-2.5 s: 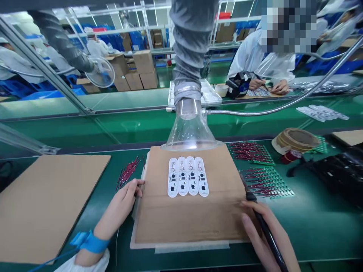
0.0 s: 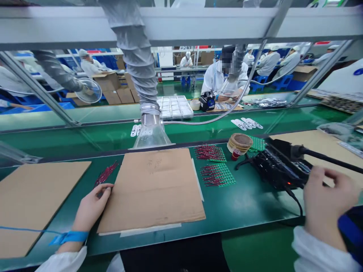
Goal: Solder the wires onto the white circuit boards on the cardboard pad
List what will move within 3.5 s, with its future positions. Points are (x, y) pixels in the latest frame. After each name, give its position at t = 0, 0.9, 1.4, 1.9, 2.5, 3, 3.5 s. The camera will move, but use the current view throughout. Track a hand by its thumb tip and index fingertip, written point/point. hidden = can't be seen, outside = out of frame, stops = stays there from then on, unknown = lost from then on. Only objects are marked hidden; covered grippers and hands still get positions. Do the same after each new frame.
left hand: (112, 189)/(113, 188) (157, 164)/(158, 169) (158, 165)/(159, 169) (159, 166)/(159, 172) (159, 168)/(160, 173) (158, 170)/(157, 175) (158, 169)/(157, 175)
right hand: (309, 168)/(308, 172) (162, 170)/(158, 170) (161, 167)/(159, 169) (161, 168)/(160, 171) (162, 168)/(161, 172) (162, 170)/(159, 173) (161, 172)/(160, 173)

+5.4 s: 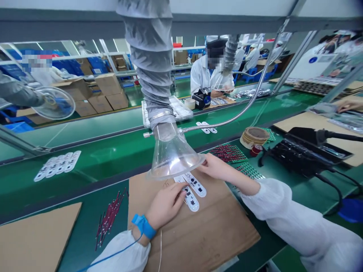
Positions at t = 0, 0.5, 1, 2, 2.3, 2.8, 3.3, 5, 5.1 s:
black soldering iron: (335, 135) (335, 135) (335, 135) (335, 135) (335, 135) (335, 135) (335, 135) (335, 135) (312, 143)
pair of white circuit boards: (191, 190) (188, 188) (190, 188) (178, 192) (177, 193) (176, 193) (174, 195) stops
pair of white circuit boards: (206, 128) (200, 127) (199, 139) (194, 183) (193, 187) (191, 184) (191, 187) stops
thin silver solder wire: (161, 238) (162, 239) (161, 241) (152, 244) (151, 244) (152, 242) (156, 249) (148, 228) (148, 228)
left hand: (185, 192)/(190, 186) (182, 190)/(187, 185) (181, 189)/(185, 185) (173, 198)/(181, 190) (171, 198)/(180, 193) (171, 199)/(180, 194) (175, 200)/(175, 208) (164, 183)/(161, 182) (165, 183)/(161, 183)

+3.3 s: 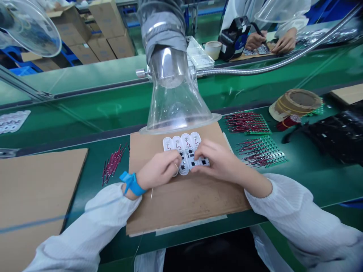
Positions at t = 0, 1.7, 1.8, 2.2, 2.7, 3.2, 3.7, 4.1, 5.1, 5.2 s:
black soldering iron: outside outside outside (250, 142) (242, 149) (240, 151) stops
thin silver solder wire: (153, 196) (147, 179) (148, 179) (148, 177) stops
left hand: (176, 161)/(176, 168) (167, 143)/(164, 143) (167, 143)/(163, 143) (164, 142)/(157, 147) (166, 144)/(158, 151) (169, 145)/(163, 150) (168, 145)/(159, 152) (168, 145)/(161, 150) stops

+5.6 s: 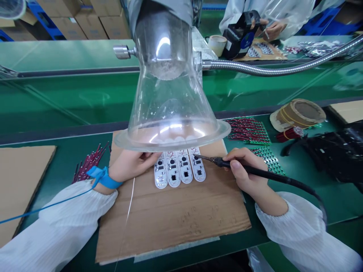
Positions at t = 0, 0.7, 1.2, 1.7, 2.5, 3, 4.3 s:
black soldering iron: (238, 166) (233, 168) (227, 168) (226, 168) (223, 169) (220, 165) (213, 169)
left hand: (159, 151)/(146, 160) (152, 147)/(154, 145) (155, 149)/(152, 151) (153, 148)/(150, 146) (153, 148)/(149, 153) (144, 145)/(146, 143) (148, 146)/(148, 147)
right hand: (228, 161)/(225, 162) (224, 163)/(221, 161) (216, 164)/(213, 162) (217, 166)/(213, 162) (211, 167)/(210, 163) (212, 160)/(207, 161) (201, 167)/(199, 163)

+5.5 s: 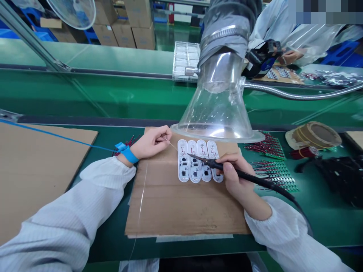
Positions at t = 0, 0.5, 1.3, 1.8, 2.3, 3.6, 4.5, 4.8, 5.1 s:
black soldering iron: (230, 169) (223, 168) (224, 170) (218, 169) (220, 170) (275, 207) (271, 211) stops
thin silver solder wire: (146, 172) (147, 171) (147, 172) (148, 171) (147, 171) (155, 183) stops
left hand: (168, 143)/(166, 142) (168, 144)/(166, 142) (166, 145)/(164, 143) (165, 146)/(165, 144) (164, 144)/(164, 143) (182, 154)/(176, 156) (182, 156)/(175, 159) stops
right hand: (223, 161)/(218, 161) (214, 163)/(211, 163) (215, 164)/(212, 163) (208, 164)/(205, 164) (211, 164)/(208, 163) (261, 200)/(266, 197) (263, 201)/(260, 201) stops

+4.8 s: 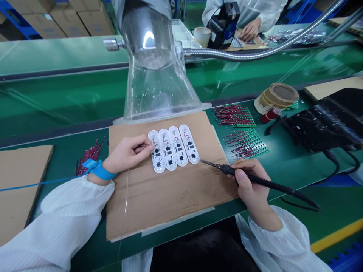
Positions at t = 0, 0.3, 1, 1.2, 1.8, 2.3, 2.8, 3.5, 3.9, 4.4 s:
black soldering iron: (242, 175) (243, 174) (241, 175) (243, 175) (240, 177) (240, 176) (245, 177) (230, 177) (229, 176) (227, 176)
right hand: (234, 168)/(233, 169) (235, 168)/(235, 169) (232, 170)/(231, 170) (234, 169)/(232, 169) (228, 172)/(228, 170) (229, 171)/(229, 169) (234, 171)/(232, 169) (219, 169)/(219, 170) (218, 171)/(217, 170) (216, 171)/(216, 170)

